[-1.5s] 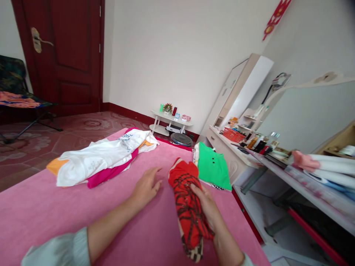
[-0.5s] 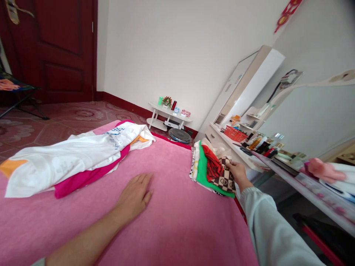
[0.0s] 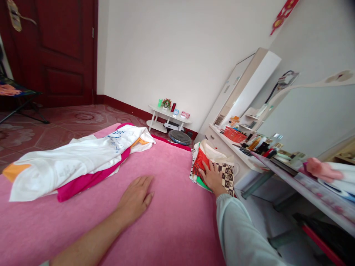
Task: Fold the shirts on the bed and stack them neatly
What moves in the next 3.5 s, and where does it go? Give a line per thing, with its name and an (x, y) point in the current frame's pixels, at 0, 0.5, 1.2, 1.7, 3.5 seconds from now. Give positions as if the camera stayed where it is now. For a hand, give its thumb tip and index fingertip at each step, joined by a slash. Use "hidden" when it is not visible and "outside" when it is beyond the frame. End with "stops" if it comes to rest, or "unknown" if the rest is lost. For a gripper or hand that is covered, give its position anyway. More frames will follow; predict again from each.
white T-shirt with blue lettering: (78, 160) (78, 160) (78, 160) (78, 160) (126, 265)
left hand: (151, 192)/(153, 177) (150, 192)/(154, 179) (151, 192)/(154, 182) (151, 193)/(154, 184) (74, 230)/(86, 193)
right hand: (200, 168)/(203, 162) (226, 183)/(229, 177) (168, 195)/(172, 183) (157, 206)/(162, 189) (182, 196)/(187, 184)

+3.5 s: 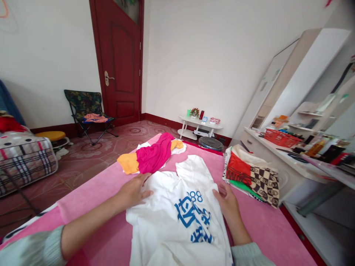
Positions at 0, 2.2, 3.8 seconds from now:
white T-shirt with blue lettering: (180, 214) (218, 207) (192, 177)
left hand: (151, 191)/(153, 174) (186, 231)/(183, 192) (172, 148)/(169, 141)

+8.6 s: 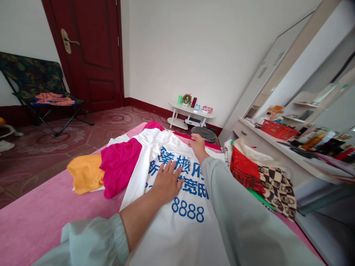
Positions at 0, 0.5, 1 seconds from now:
white T-shirt with blue lettering: (175, 201) (174, 202) (181, 204)
right hand: (189, 142)/(191, 135) (180, 139)/(178, 134) (215, 159)/(219, 156)

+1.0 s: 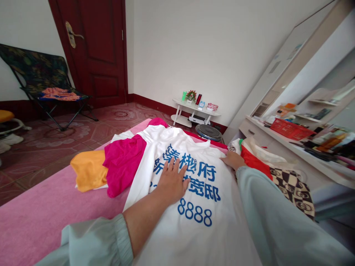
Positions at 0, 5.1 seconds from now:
white T-shirt with blue lettering: (186, 203) (172, 211)
left hand: (190, 178)/(187, 165) (147, 136)/(146, 136)
right hand: (222, 158)/(226, 155) outside/(167, 246)

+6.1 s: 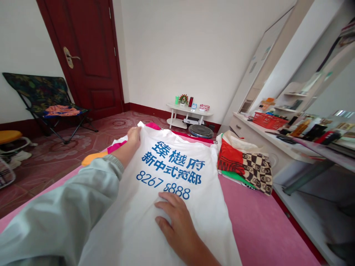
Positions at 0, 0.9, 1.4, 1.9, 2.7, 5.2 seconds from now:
white T-shirt with blue lettering: (164, 194) (148, 223) (150, 224) (168, 195) (178, 188) (182, 187)
left hand: (145, 126)/(146, 127) (77, 242)/(101, 212) outside/(98, 233) outside (176, 182)/(176, 170) (176, 182)/(174, 167)
right hand: (161, 219)/(155, 207) (174, 176)/(176, 169) (179, 149)/(182, 146) (186, 156)/(187, 154) (196, 151)/(196, 148) (173, 141)/(174, 135)

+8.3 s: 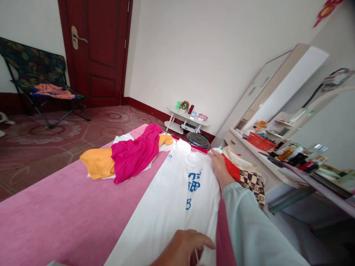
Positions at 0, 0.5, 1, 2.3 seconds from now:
white T-shirt with blue lettering: (177, 203) (172, 215) (177, 220) (176, 208)
left hand: outside/(213, 248) outside/(178, 253) outside (176, 190)/(179, 184)
right hand: (204, 151)/(202, 151) (196, 212)/(193, 207) (203, 214)/(199, 207) (177, 173)/(178, 164)

